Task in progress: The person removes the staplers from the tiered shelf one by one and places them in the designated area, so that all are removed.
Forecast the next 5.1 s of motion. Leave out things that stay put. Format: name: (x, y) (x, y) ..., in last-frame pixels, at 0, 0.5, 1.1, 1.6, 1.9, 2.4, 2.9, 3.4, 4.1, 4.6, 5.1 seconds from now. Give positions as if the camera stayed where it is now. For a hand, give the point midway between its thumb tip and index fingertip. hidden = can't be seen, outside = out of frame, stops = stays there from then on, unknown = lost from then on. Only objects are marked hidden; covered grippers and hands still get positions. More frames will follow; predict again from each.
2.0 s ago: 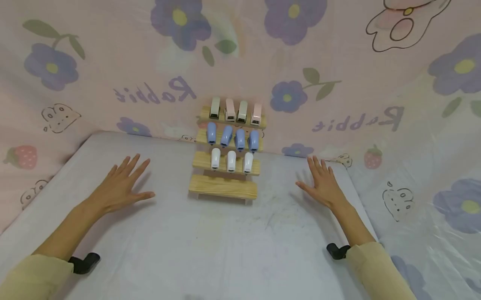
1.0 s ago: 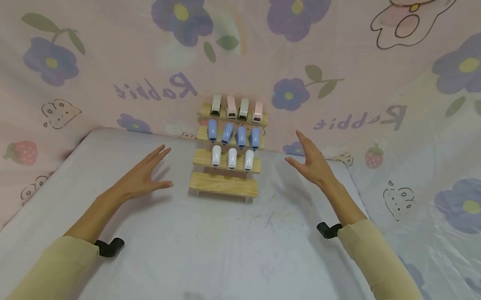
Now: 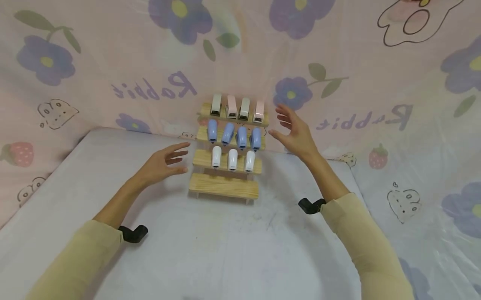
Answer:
pink mini stapler: (259, 111) (259, 111) (259, 110) (260, 110) (262, 112) (271, 117) (283, 122) (284, 133) (279, 145) (275, 152) (271, 155)
left hand: (189, 157) (196, 155) (202, 158) stops
right hand: (276, 118) (269, 111) (261, 107) (260, 109) (264, 111) (272, 115) (283, 121) (286, 132) (281, 144) (278, 151) (273, 154)

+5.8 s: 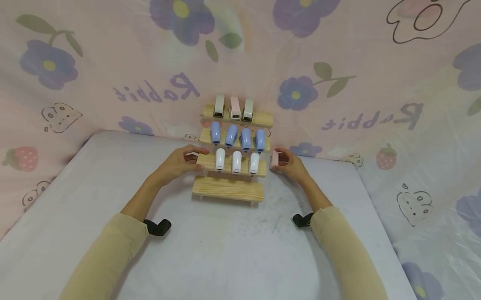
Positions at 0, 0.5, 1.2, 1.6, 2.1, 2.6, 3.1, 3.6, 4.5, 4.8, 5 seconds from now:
pale green mini stapler: (248, 110) (248, 110) (248, 110) (248, 110) (248, 110) (248, 110) (248, 110) (249, 110) (261, 114) (271, 117) (274, 118)
right hand: (276, 159) (278, 153) (288, 137) (286, 126) (275, 115) (261, 111) (253, 108) (251, 108) (264, 112) (273, 114) (277, 116)

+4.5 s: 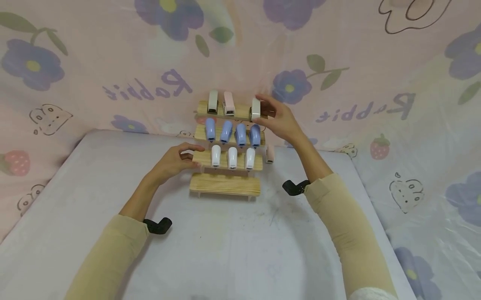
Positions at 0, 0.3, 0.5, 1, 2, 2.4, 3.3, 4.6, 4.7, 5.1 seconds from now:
pale green mini stapler: (256, 109) (265, 111) (269, 113) (278, 118) (280, 139) (280, 143) (278, 153) stops
right hand: (258, 107) (267, 109) (271, 110) (281, 116) (284, 137) (284, 142) (282, 152) (282, 149) (284, 148) (288, 138)

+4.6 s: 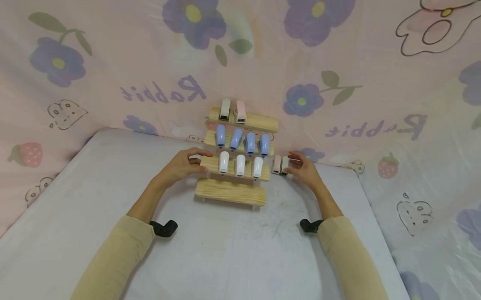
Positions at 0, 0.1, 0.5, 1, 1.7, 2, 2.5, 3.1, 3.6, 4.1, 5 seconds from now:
pink mini stapler: (240, 112) (240, 112) (240, 112) (240, 112) (240, 112) (240, 112) (240, 112) (240, 112) (241, 111) (241, 111) (255, 114)
right hand: (289, 161) (291, 159) (296, 150) (295, 139) (284, 126) (275, 122) (262, 115) (251, 111) (244, 109) (242, 109) (256, 112)

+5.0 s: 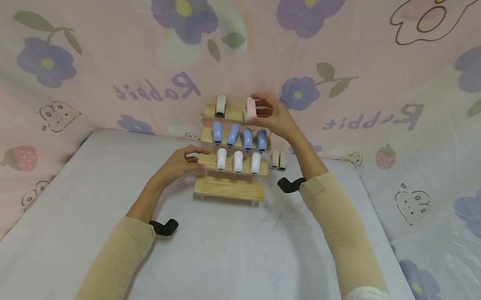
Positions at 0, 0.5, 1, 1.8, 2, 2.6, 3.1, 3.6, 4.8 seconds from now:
pink mini stapler: (251, 109) (264, 111) (280, 115) (293, 133) (294, 137) (294, 146) (294, 154) (293, 158) (291, 161)
right hand: (252, 107) (266, 109) (282, 114) (295, 131) (296, 134) (296, 145) (296, 153) (295, 157) (293, 160)

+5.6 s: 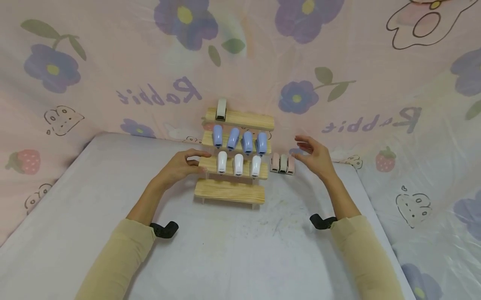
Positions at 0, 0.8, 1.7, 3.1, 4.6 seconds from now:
pale green mini stapler: (221, 109) (221, 109) (221, 109) (221, 108) (256, 112)
right hand: (297, 146) (286, 128) (260, 110) (220, 106) (257, 109)

